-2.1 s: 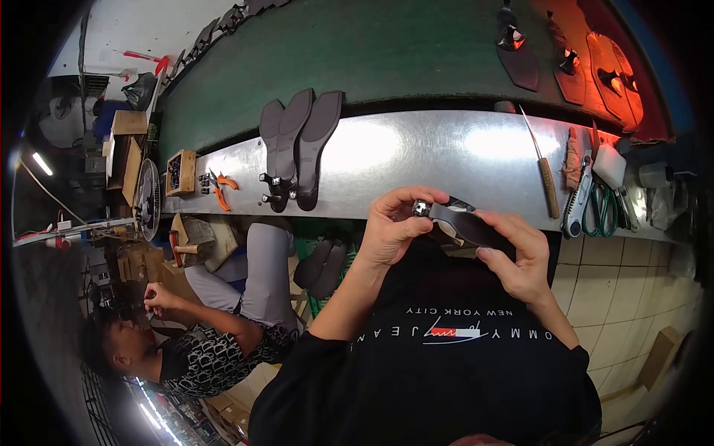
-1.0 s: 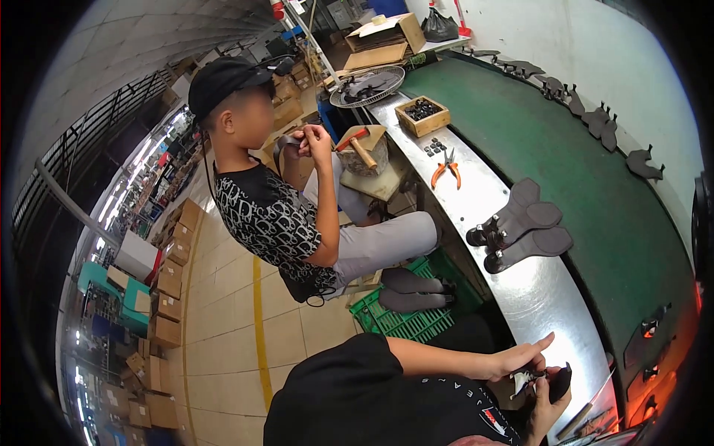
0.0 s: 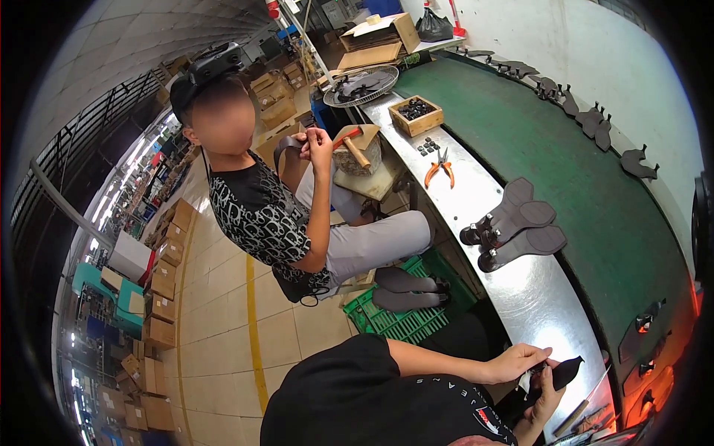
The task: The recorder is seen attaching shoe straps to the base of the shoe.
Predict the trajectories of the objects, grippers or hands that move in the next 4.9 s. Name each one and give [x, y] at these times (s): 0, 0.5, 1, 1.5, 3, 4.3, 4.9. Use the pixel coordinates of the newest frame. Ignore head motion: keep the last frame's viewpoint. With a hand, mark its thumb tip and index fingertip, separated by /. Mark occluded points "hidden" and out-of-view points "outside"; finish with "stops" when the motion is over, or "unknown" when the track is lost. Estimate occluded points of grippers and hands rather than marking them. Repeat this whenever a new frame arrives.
black shoe heel: [533, 375] [539, 361] [533, 346] [538, 355] [531, 362] [528, 370] [529, 364]
dark shoe sole: [563, 375] [563, 361] [544, 380] [543, 388] [539, 396] [538, 399] [535, 400]
left hand: [549, 351]/[557, 362] [544, 352]/[553, 349] [526, 345]/[541, 334] [527, 357]/[541, 345] [517, 362]/[537, 356] [517, 364]/[540, 366] [519, 358]/[543, 356]
right hand: [547, 367]/[548, 360] [565, 367]/[557, 358] [530, 391]/[553, 371] [530, 396]/[552, 379] [532, 395]/[552, 377] [529, 394]/[549, 375] [531, 388]/[535, 381]

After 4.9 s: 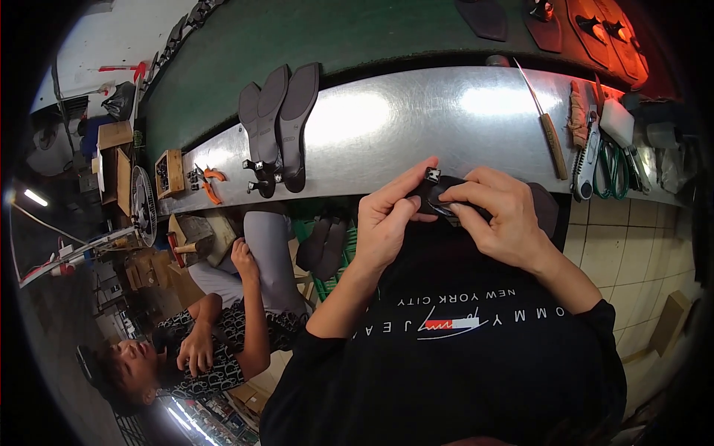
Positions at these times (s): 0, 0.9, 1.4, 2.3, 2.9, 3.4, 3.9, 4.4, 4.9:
black shoe heel: [430, 190] [430, 185] [429, 187] [424, 222] [414, 222] [404, 190] [396, 165] [409, 169] [416, 187]
dark shoe sole: [485, 205] [482, 203] [478, 200] [489, 204] [485, 209] [471, 155] [405, 111] [434, 76] [450, 101]
wooden-handled awl: [547, 125] [547, 125] [547, 125] [547, 125] [547, 125] [547, 125] [526, 90] [442, 188] [458, 173]
left hand: [413, 200]/[429, 166] [423, 193]/[428, 161] [426, 198]/[438, 163] [431, 208]/[443, 194] [437, 206]/[433, 203] [387, 179]/[382, 165] [380, 154]/[385, 139] [388, 139]/[402, 139] [399, 141]/[418, 150]
right hand: [462, 206]/[454, 198] [459, 222]/[459, 207] [459, 227]/[460, 215] [460, 215]/[474, 211] [456, 219]/[459, 203] [469, 168]/[461, 147] [536, 105]/[535, 82] [448, 193]/[440, 142] [458, 181]/[450, 149]

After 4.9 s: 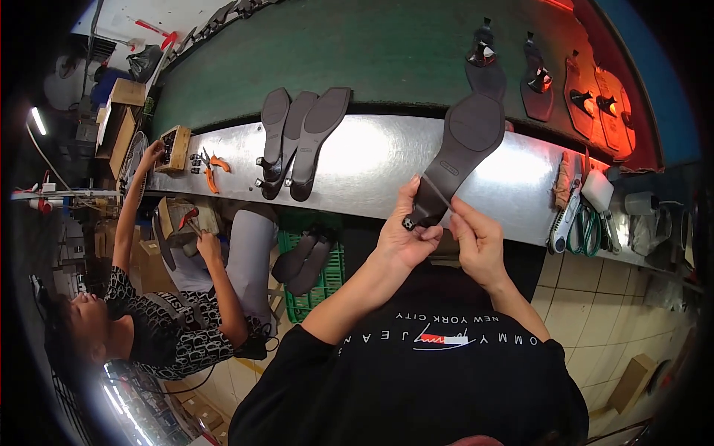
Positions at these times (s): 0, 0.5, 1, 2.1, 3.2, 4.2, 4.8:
black shoe heel: [415, 219] [417, 205] [398, 207] [413, 216] [413, 208] [411, 206] [418, 215]
dark shoe sole: [461, 151] [481, 163] [476, 180] [421, 140] [420, 147] [414, 135] [441, 151]
wooden-handled awl: [455, 212] [437, 229] [450, 221] [443, 220] [447, 217] [448, 229] [446, 221]
left hand: [410, 175]/[424, 187] [380, 169]/[420, 193] [339, 186]/[410, 192] [367, 154]/[429, 179] [384, 148]/[422, 172] [368, 146]/[422, 170] [407, 158]/[435, 176]
right hand: [453, 219]/[452, 191] [440, 233]/[434, 202] [455, 226]/[446, 220] [448, 225]/[447, 226] [450, 224]/[454, 227] [455, 235]/[451, 240] [447, 227]/[439, 192]

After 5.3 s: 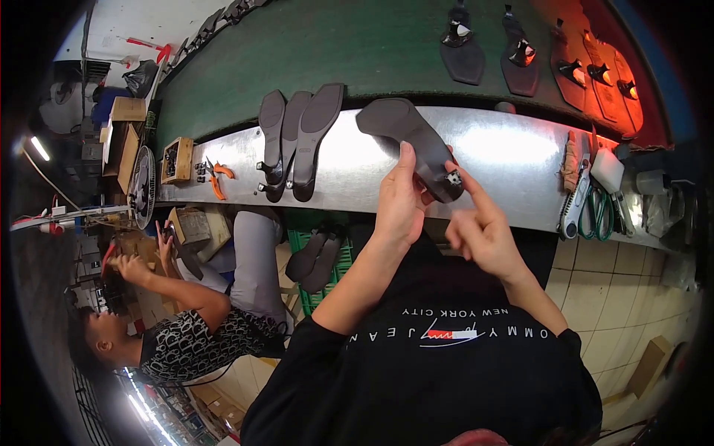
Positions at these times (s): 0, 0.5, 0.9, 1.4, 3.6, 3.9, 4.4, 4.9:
black shoe heel: [450, 184] [456, 183] [457, 181] [454, 189] [417, 193] [426, 190] [426, 200] [426, 202]
dark shoe sole: [411, 136] [385, 157] [363, 194] [353, 183] [454, 142] [461, 140] stops
wooden-handled awl: [461, 209] [473, 205] [463, 218] [465, 208] [529, 165] stops
white foam block: [607, 168] [607, 168] [607, 168] [607, 168] [607, 168] [607, 168] [610, 170] [628, 174]
left hand: [402, 144]/[438, 149] [432, 177]/[438, 154] [449, 208]/[423, 155] [443, 212]/[418, 159] [414, 171]/[425, 153] [436, 210]/[438, 174] [438, 209]/[439, 194] [437, 214]/[437, 198]
right hand: [455, 219]/[446, 174] [477, 203]/[457, 177] [462, 211]/[451, 174] [465, 204]/[445, 192] [583, 202]/[585, 201] [588, 205]/[592, 208] [607, 189]/[627, 169] [624, 192]/[636, 179]

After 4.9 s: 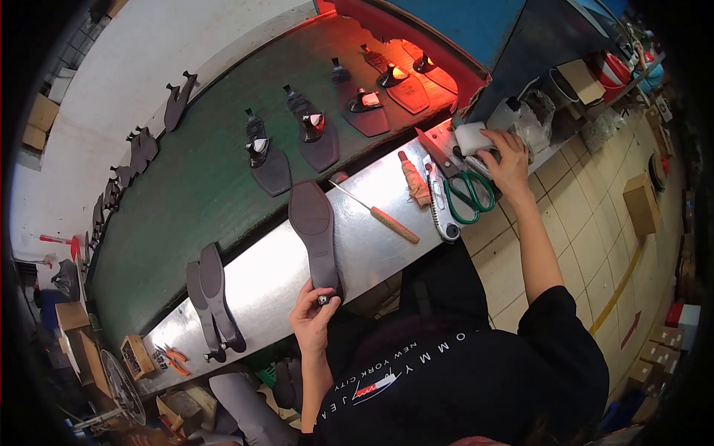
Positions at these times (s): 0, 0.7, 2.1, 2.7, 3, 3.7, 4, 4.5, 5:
black shoe heel: [324, 300] [324, 284] [324, 303] [328, 305] [276, 313] [230, 347] stops
dark shoe sole: [316, 234] [317, 236] [312, 248] [314, 247] [258, 268] [212, 302] stops
green-handled scissors: [455, 176] [465, 175] [384, 286] [389, 287] [442, 165] [442, 172] [456, 176] stops
black shoe heel: [258, 151] [258, 151] [258, 151] [258, 151] [258, 151] [258, 151] [258, 151] [257, 157] [254, 182]
left hand: [338, 302]/[330, 291] [330, 289]/[319, 275] [333, 306]/[324, 294] [335, 310]/[327, 300] [284, 310]/[268, 301] [235, 355]/[222, 352] [223, 236]/[214, 227] [267, 157]/[262, 159] [266, 178]/[253, 170]
right hand: [483, 152]/[485, 131] [469, 199]/[465, 192] [407, 310]/[405, 268] [413, 310]/[411, 271] [451, 190]/[465, 175] [456, 178]/[455, 165] [411, 213]/[407, 208] [421, 232]/[418, 229] [400, 273]/[399, 263]

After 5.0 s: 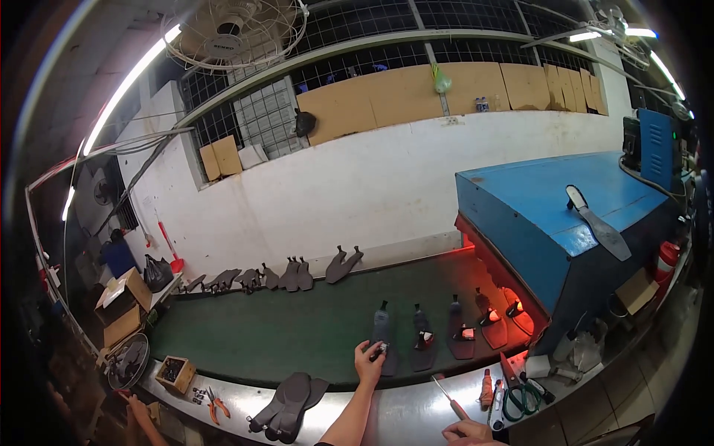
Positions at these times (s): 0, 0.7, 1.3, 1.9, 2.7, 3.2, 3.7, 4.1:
black shoe heel: [378, 350] [377, 364] [376, 379] [368, 387] [378, 383] [371, 378] [392, 424] [381, 431]
dark shoe sole: [383, 340] [388, 369] [387, 379] [381, 389] [389, 380] [380, 383] [421, 410] [410, 429]
left hand: [384, 352]/[378, 343] [378, 377]/[371, 363] [378, 387]/[371, 375] [369, 395]/[364, 387] [383, 390]/[377, 381] [373, 384]/[368, 375] [385, 432]/[387, 418] [373, 438]/[375, 422]
right hand: [449, 432]/[451, 427] [416, 412]/[418, 414] [417, 420]/[419, 421] [408, 430]/[410, 427] [418, 419]/[417, 419] [412, 416]/[411, 415] [434, 390]/[419, 383] [412, 445]/[414, 427]

